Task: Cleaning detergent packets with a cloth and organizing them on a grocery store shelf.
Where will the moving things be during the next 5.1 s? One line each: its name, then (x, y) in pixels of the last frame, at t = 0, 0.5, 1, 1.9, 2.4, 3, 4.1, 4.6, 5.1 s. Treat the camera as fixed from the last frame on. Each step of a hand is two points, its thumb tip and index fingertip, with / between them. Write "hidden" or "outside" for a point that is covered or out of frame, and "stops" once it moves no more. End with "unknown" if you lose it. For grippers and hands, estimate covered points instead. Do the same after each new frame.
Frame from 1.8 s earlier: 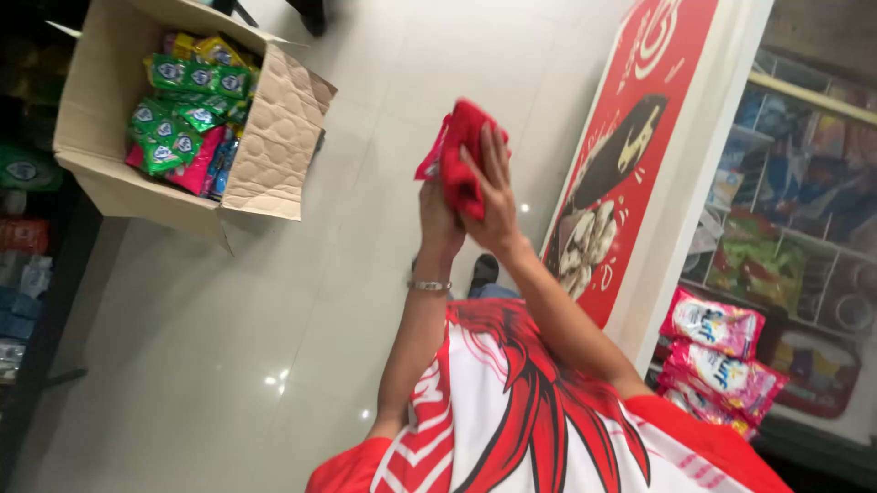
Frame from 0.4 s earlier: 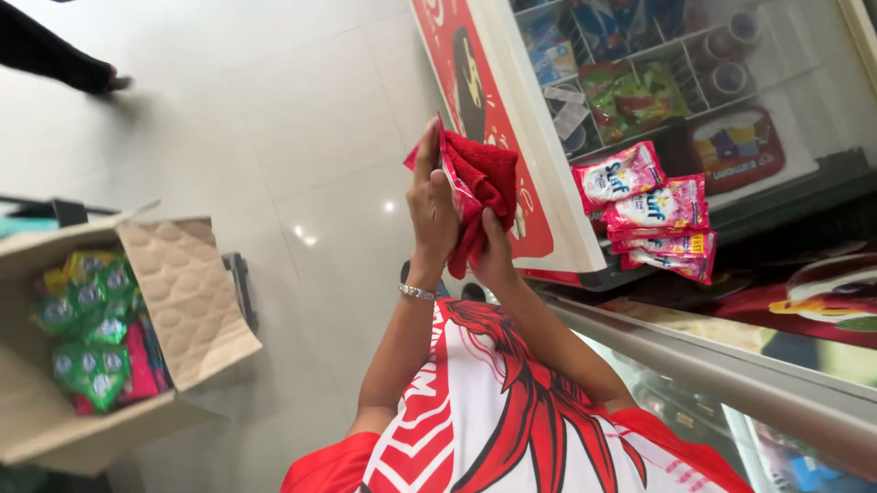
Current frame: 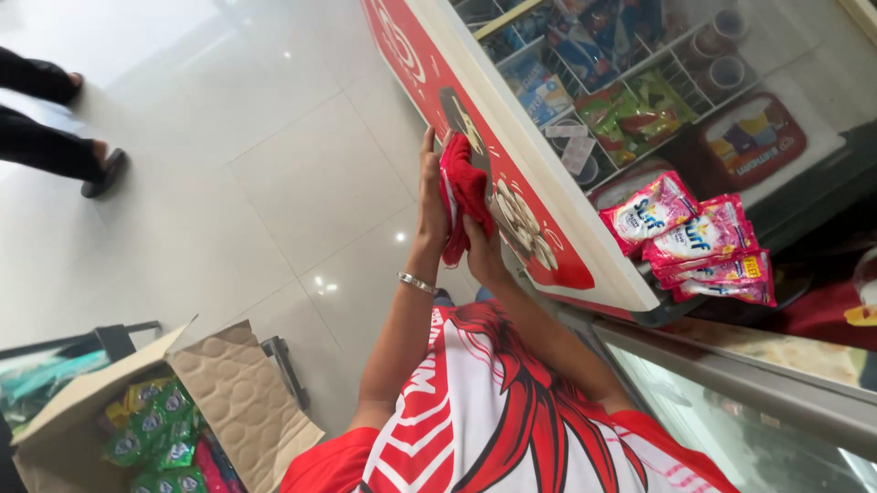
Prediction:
red cloth: (466, 192) (520, 72) (571, 57) (596, 112) (672, 265) (579, 91) (522, 69) (514, 43) (560, 13)
pink Surf detergent packet: (445, 185) (490, 116) outside outside outside outside outside outside hidden
pink Surf detergent packet: (648, 212) (648, 212) (648, 212) (648, 212) (647, 219) (565, 58) outside (509, 27) outside
left hand: (428, 156)/(431, 127) (493, 49)/(518, 46) (497, 18)/outside (592, 104)/(638, 81) (652, 214)/(641, 207) (548, 51)/(569, 46) (510, 4)/outside (485, 32)/(505, 2) outside
right hand: (467, 215)/(469, 186) (504, 99)/(515, 58) (571, 66)/(574, 65) (590, 138)/(597, 135) (673, 279)/(681, 280) (540, 134)/(560, 81) (513, 90)/(506, 78) (497, 83)/(505, 27) (576, 12)/(570, 10)

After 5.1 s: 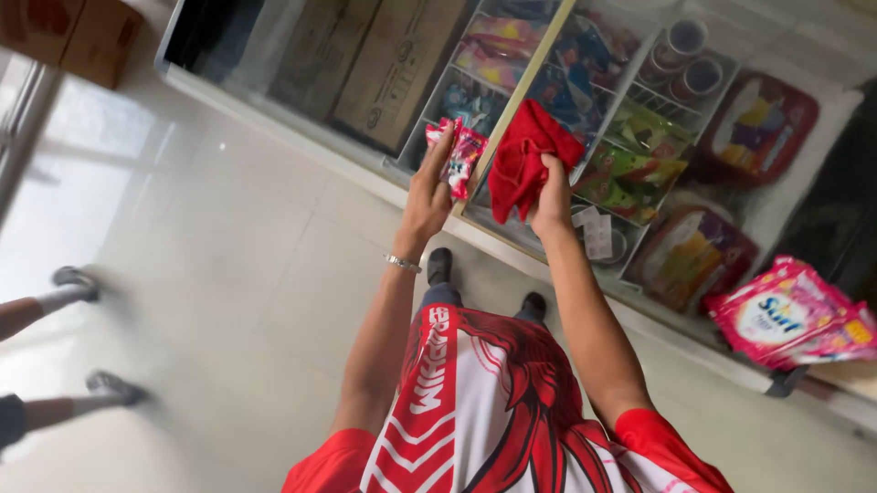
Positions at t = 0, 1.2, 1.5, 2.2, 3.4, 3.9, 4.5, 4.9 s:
red cloth: (529, 155) (829, 384) (833, 372) (596, 326) (549, 429) (498, 325) (478, 239) (542, 196)
pink Surf detergent packet: (771, 314) (771, 305) (741, 301) (546, 317) (518, 459) (461, 337) (448, 235) (465, 173)
left hand: (444, 184)/(452, 129) (793, 320)/(778, 289) (765, 301)/(747, 287) (554, 327)/(554, 291) outside/(499, 482) (494, 387)/(446, 331) (446, 246)/(466, 237) (461, 202)/(459, 148)
right hand: (547, 154)/(535, 142) (842, 401)/(842, 384) (814, 381)/(834, 349) (580, 353)/(588, 306) (563, 430)/(517, 413) (506, 338)/(480, 319) (472, 266)/(468, 226) (572, 192)/(557, 178)

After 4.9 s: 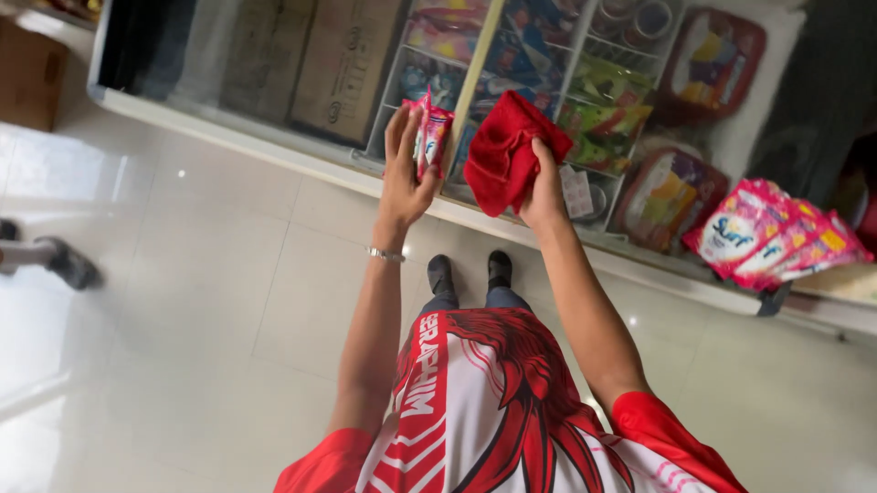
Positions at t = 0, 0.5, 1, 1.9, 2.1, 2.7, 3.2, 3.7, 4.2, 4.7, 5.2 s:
red cloth: (510, 151) (587, 194) (819, 288) (530, 331) (475, 425) (444, 429) outside outside outside outside outside
pink Surf detergent packet: (736, 229) (736, 229) (740, 225) (504, 347) (427, 420) outside outside outside outside outside outside
left hand: (430, 168)/(418, 112) (518, 157)/(518, 138) (727, 225)/(718, 203) (503, 351)/(512, 311) (427, 441)/(427, 388) outside/(441, 490) outside outside outside outside outside
right hand: (539, 141)/(522, 131) (626, 204)/(613, 182) (851, 303)/(843, 283) (519, 365)/(510, 327) (488, 451)/(457, 441) (434, 424)/(403, 427) outside outside outside outside outside

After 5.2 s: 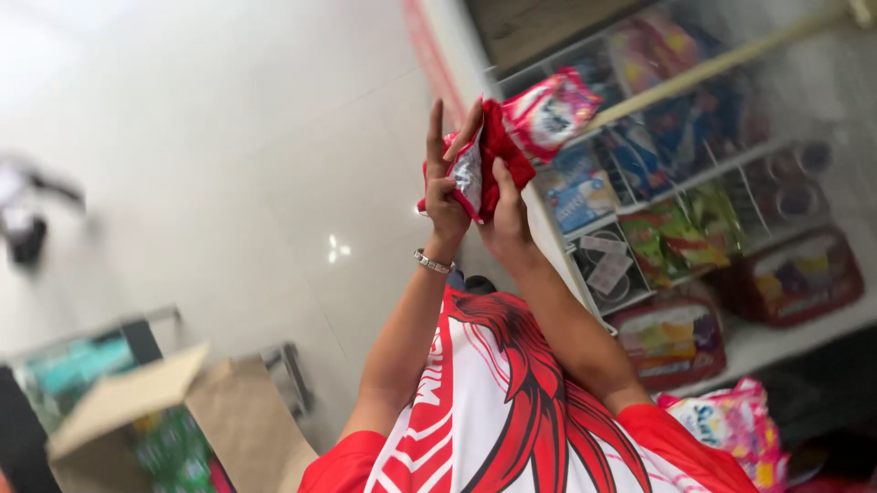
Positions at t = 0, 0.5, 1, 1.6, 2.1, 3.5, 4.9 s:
red cloth: (503, 153) (651, 340) outside outside outside (446, 110) (521, 65)
pink Surf detergent packet: (466, 171) (693, 246) (735, 287) stops
pink Surf detergent packet: (713, 422) (713, 422) (713, 422) outside outside (375, 82) (483, 105)
left hand: (455, 186)/(436, 99) (643, 270)/(701, 281) outside outside outside (396, 108)/(369, 73) (472, 122)/(488, 88)
right hand: (500, 157)/(468, 143) (663, 378)/(661, 360) outside outside outside (458, 120)/(435, 97) (516, 78)/(507, 52)

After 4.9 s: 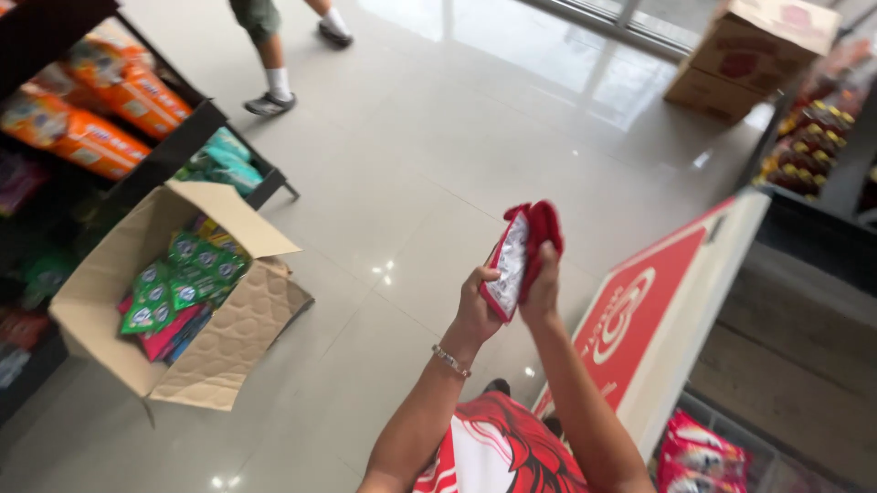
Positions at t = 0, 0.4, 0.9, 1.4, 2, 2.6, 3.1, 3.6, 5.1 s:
red cloth: (543, 240) (676, 305) (789, 417) outside outside outside outside (366, 464) (436, 172)
pink Surf detergent packet: (508, 263) (640, 271) (740, 408) (760, 485) (717, 484) stops
pink Surf packet with yellow strip: outside outside outside outside outside outside outside (361, 487) (474, 147)
left hand: (493, 272)/(512, 249) (603, 263)/(639, 261) (735, 411)/(773, 403) outside outside outside outside (388, 463)/(366, 463) (488, 134)/(420, 179)
right hand: (537, 249)/(533, 226) (723, 317)/(695, 277) (760, 416)/(821, 423) outside outside outside outside (390, 451)/(346, 474) (457, 158)/(419, 190)

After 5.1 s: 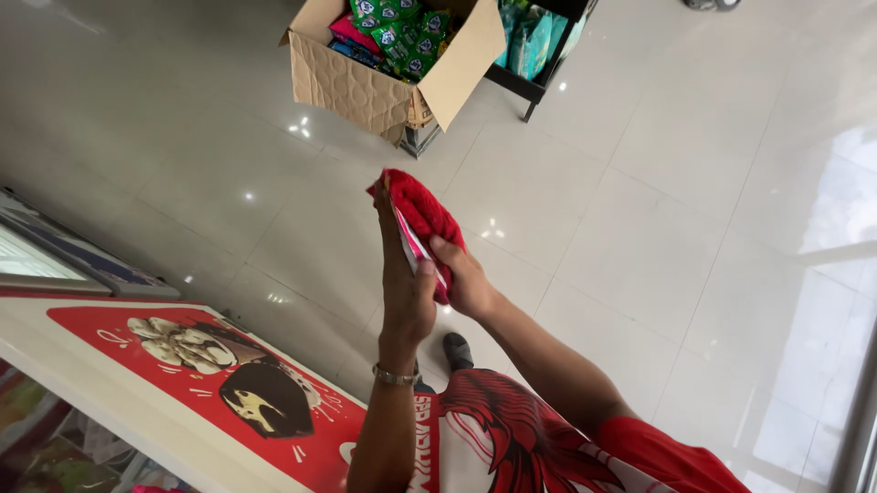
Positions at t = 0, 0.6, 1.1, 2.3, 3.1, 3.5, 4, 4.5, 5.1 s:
red cloth: (425, 219) (267, 359) outside (138, 417) outside outside outside (31, 348) (304, 216)
pink Surf packet with yellow strip: (414, 246) (282, 400) outside outside outside outside outside outside hidden
pink Surf detergent packet: outside outside outside outside outside outside outside (88, 351) (204, 205)
left hand: (426, 261)/(384, 193) (308, 415)/(242, 385) outside (77, 459)/outside outside outside outside (99, 345)/(100, 379) (260, 205)/(246, 228)
right hand: (434, 238)/(411, 205) (290, 387)/(262, 351) outside (128, 412)/(120, 407) outside outside outside (63, 304)/(37, 357) (234, 265)/(272, 252)

